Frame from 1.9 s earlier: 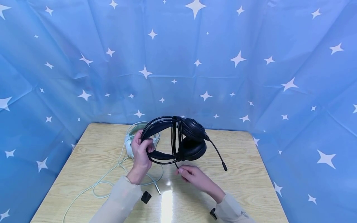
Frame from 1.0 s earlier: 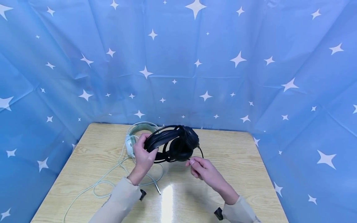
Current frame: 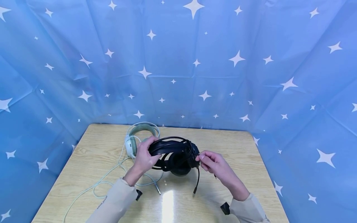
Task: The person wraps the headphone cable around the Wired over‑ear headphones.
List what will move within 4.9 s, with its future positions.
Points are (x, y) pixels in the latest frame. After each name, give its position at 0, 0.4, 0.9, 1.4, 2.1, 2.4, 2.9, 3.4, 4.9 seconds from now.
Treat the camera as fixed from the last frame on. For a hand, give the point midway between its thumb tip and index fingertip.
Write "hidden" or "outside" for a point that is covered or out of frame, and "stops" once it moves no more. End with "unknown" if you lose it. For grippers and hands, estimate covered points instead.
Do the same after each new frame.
black over-ear headset: (176, 154) (177, 158) (174, 162) (175, 165) (177, 163) (177, 163) (177, 164) (183, 159) (208, 148)
left hand: (165, 149) (166, 150) (163, 150) (166, 150) (170, 145) (172, 145) (177, 141) (171, 139) (146, 158)
right hand: (203, 159) (201, 158) (202, 153) (194, 150) (193, 145) (193, 148) (193, 151) (202, 149) (227, 145)

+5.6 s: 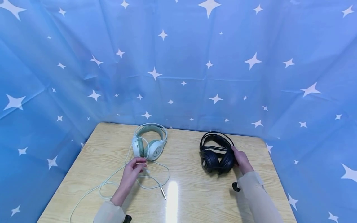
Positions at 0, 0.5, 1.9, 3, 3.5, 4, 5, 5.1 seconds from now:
mint green over-ear headset: (149, 142) (149, 142) (149, 142) (148, 142) (148, 131) (163, 137) (175, 151) (175, 152)
left hand: (149, 163) (145, 160) (136, 135) (141, 140) (138, 132) (151, 136) (162, 135) (164, 132)
right hand: (237, 150) (244, 153) (246, 170) (235, 178) (217, 177) (200, 153) (195, 144) (195, 145)

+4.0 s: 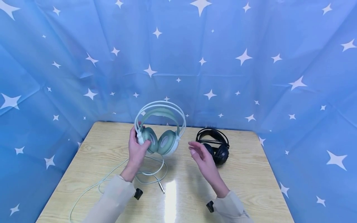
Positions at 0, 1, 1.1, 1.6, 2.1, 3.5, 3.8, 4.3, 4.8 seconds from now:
mint green over-ear headset: (160, 129) (172, 143) (172, 144) (173, 152) (176, 154) (176, 159) (177, 158) (176, 157) (174, 155)
left hand: (149, 131) (159, 130) (161, 127) (178, 131) (173, 138) (172, 142) (172, 139) (170, 143) (166, 141)
right hand: (196, 146) (192, 138) (191, 139) (191, 144) (191, 145) (189, 140) stops

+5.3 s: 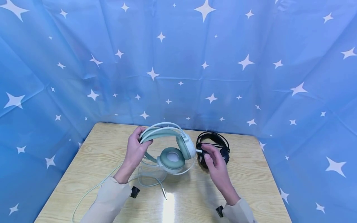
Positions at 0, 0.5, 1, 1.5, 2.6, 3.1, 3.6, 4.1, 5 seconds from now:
mint green over-ear headset: (169, 147) (168, 138) (170, 132) (163, 130) (168, 141) (169, 152) (167, 157) (167, 162) (172, 161)
left hand: (156, 137) (149, 133) (148, 132) (145, 130) (155, 133) (159, 140) (158, 146) (159, 149) (149, 139)
right hand: (209, 151) (192, 168) (175, 162) (185, 161) (193, 165) (199, 150) (198, 149) (197, 154) (194, 147)

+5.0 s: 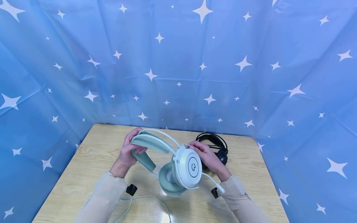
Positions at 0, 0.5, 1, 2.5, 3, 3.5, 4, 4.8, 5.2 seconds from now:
mint green over-ear headset: (170, 162) (172, 153) (177, 140) (170, 132) (170, 136) (167, 141) (166, 146) (165, 158) (164, 160)
left hand: (147, 140) (144, 137) (150, 134) (155, 132) (156, 135) (155, 139) (154, 143) (155, 145) (155, 148)

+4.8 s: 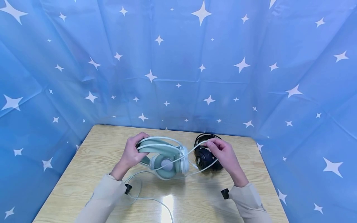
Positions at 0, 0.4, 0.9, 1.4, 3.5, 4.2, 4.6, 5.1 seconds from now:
mint green over-ear headset: (165, 158) (164, 160) (165, 164) (167, 170) (175, 138) (172, 133) (163, 133) (163, 136)
left hand: (155, 145) (155, 148) (153, 146) (152, 149) (151, 134) stops
right hand: (211, 144) (214, 143) (212, 141) (202, 141) (183, 164) (179, 169) (183, 170) (199, 161)

